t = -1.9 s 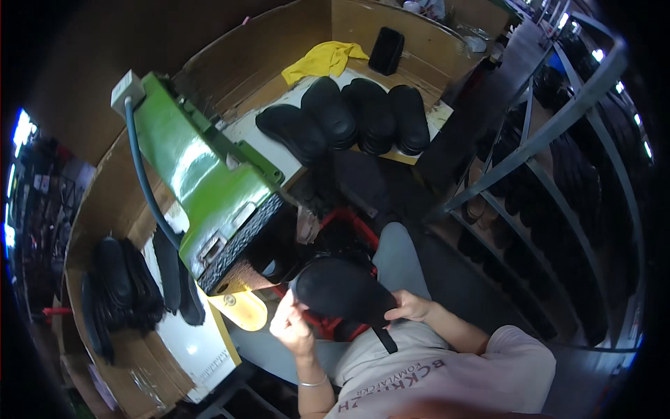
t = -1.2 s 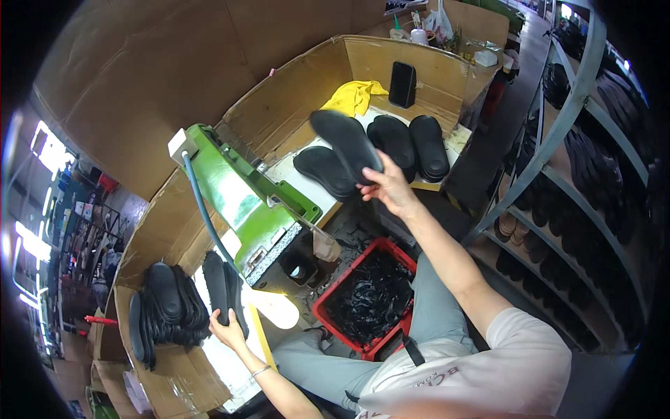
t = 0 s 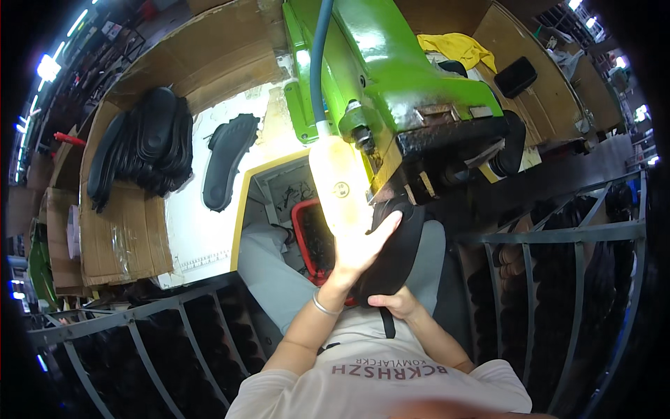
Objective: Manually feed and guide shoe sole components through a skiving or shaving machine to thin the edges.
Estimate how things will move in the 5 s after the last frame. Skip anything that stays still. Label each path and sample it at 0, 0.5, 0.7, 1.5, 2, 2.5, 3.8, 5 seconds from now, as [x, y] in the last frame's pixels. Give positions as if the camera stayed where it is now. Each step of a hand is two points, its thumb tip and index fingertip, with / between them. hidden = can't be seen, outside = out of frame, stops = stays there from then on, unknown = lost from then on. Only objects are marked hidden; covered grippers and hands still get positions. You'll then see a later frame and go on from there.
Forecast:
black shoe sole: [392, 251] [425, 231] [403, 225] [363, 247] [389, 253] [436, 219] [425, 235] [360, 254]
left hand: [390, 218]/[378, 227] [377, 227]/[371, 214] [365, 224]/[358, 206] [357, 242]/[352, 232] [367, 235]/[362, 219] [392, 226]/[386, 214] [380, 223]/[374, 210] [335, 279]/[325, 273]
right hand: [373, 303]/[367, 280] [466, 245]/[472, 220] [463, 214]/[468, 192] [379, 216]/[383, 193] [409, 297]/[410, 285] [489, 202]/[487, 191] [469, 244]/[469, 227] [386, 224]/[391, 199]

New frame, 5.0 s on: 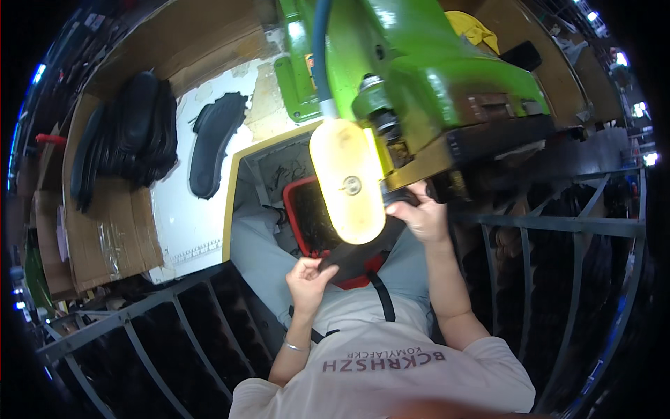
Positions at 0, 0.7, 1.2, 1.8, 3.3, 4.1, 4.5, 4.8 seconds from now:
black shoe sole: [364, 247] [426, 202] [378, 237] [443, 212] hidden hidden hidden hidden
black shoe sole: [215, 144] [215, 144] [215, 144] [215, 144] [393, 237] [393, 220] [360, 249] [384, 242]
left hand: [334, 267]/[323, 261] [374, 208]/[346, 192] [376, 235]/[364, 218] [270, 191]/[255, 178] [393, 206]/[389, 207] [322, 225]/[315, 209] [344, 264]/[342, 247] [373, 213]/[370, 197]
right hand: [390, 212]/[395, 185] [498, 169]/[494, 165] [389, 217]/[398, 200] [480, 207]/[493, 184] [374, 285]/[376, 255] [438, 205]/[444, 183] [380, 203]/[386, 184] [384, 241]/[384, 218]

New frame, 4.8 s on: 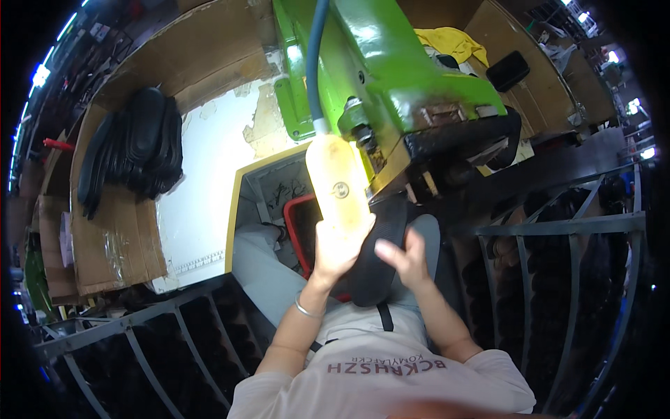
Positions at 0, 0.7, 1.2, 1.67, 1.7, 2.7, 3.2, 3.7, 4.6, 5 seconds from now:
black shoe sole: [379, 249] [430, 219] [332, 244] [391, 247] [390, 247] [512, 141] [512, 141] [512, 141] hidden hidden
black shoe sole: [143, 125] [143, 125] [143, 125] [143, 125] [143, 125] [143, 125] [142, 128] [151, 165] [396, 252] [416, 222]
left hand: [368, 223]/[365, 208] [375, 224]/[368, 210] [285, 244]/[277, 234] [375, 291]/[365, 288] [372, 290]/[362, 285] [148, 130]/[122, 137] [160, 157]/[157, 164] [155, 190]/[142, 199] [376, 220]/[375, 217] [365, 221]/[363, 214]
right hand: [379, 250]/[379, 228] [478, 192]/[479, 180] [390, 205]/[390, 183] [379, 215]/[390, 187] [383, 217]/[392, 190] [492, 163]/[509, 165] [434, 189]/[449, 177] [397, 219]/[404, 203] [415, 294]/[409, 260] [473, 194]/[475, 173]

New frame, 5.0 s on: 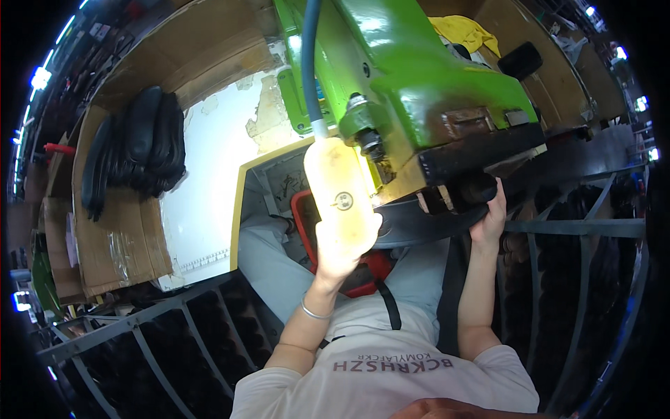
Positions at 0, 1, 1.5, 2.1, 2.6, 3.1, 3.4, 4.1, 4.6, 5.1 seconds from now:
black shoe sole: [424, 222] [415, 214] [366, 238] [372, 238] [367, 260] [417, 247] [415, 228] [363, 259] [494, 162] [493, 103]
left hand: [371, 222]/[369, 214] [361, 225]/[355, 210] [322, 249]/[314, 237] [316, 238]/[313, 226] [357, 270]/[352, 249] [384, 226]/[380, 218] [369, 230]/[360, 211] [343, 282]/[340, 277] [212, 182]/[198, 170] [156, 142]/[143, 148]
right hand: [483, 193]/[484, 171] [469, 168]/[469, 151] [440, 195]/[444, 169] [444, 187]/[444, 168] [383, 208]/[387, 189] [439, 282]/[439, 262] [469, 212]/[471, 195] [370, 219]/[388, 171] [545, 168]/[550, 161] [503, 127]/[506, 129]

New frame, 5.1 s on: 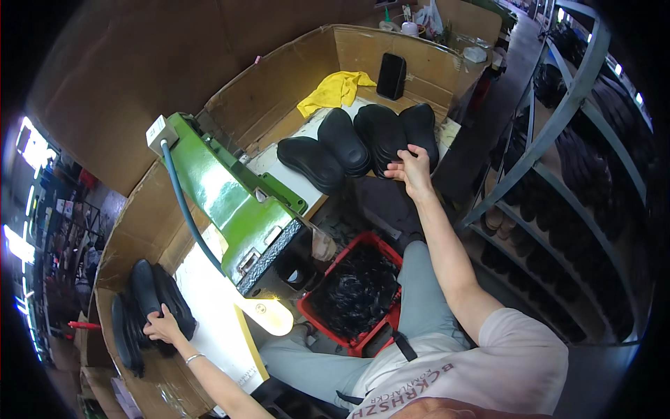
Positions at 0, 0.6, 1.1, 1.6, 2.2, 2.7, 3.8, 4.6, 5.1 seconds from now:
black shoe sole: [383, 136] [366, 144] stops
black shoe sole: [146, 290] [177, 351] [353, 318] [373, 297] [323, 313] [336, 324] [382, 274] [332, 301] [369, 261]
left hand: [163, 305]/[155, 312] [177, 367]/[159, 380] [344, 307]/[339, 297] [346, 294]/[339, 292] [304, 334]/[297, 325] [337, 304]/[329, 292] [349, 283]/[344, 281] [299, 322]/[288, 318] [341, 284]/[316, 279]
right hand: [402, 149]/[409, 146] [373, 283]/[371, 273] [381, 336]/[367, 320] [419, 309]/[409, 281] [373, 266]/[368, 247] [336, 287]/[333, 273] [426, 240]/[423, 229] [359, 251]/[354, 239] [393, 192]/[390, 188]

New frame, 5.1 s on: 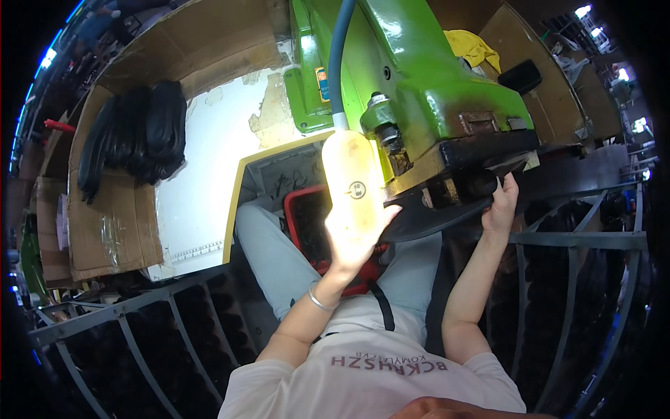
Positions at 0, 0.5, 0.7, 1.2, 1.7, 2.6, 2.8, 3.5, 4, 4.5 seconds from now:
black shoe sole: [440, 212] [351, 234] [333, 249] [390, 247] [407, 239] [537, 178] [541, 146] [530, 143] stops
black shoe sole: [165, 117] [165, 117] [165, 117] [165, 117] [165, 117] [165, 117] [165, 117] [160, 113] [280, 233] [398, 252]
left hand: [391, 213]/[370, 190] [304, 227]/[298, 220] [288, 247]/[275, 248] [377, 281]/[370, 275] [390, 238]/[386, 221] [287, 206]/[285, 190] [220, 190]/[217, 180] [182, 127]/[163, 124] [251, 257]/[244, 254] [405, 229]/[402, 222]
right hand: [490, 168]/[487, 163] [420, 194]/[420, 179] [389, 211]/[392, 191] [392, 223]/[399, 208] [419, 265]/[414, 254] [474, 238]/[480, 221] [520, 156]/[533, 153] [436, 194]/[455, 177] [389, 222]/[362, 223] [392, 288]/[399, 262]

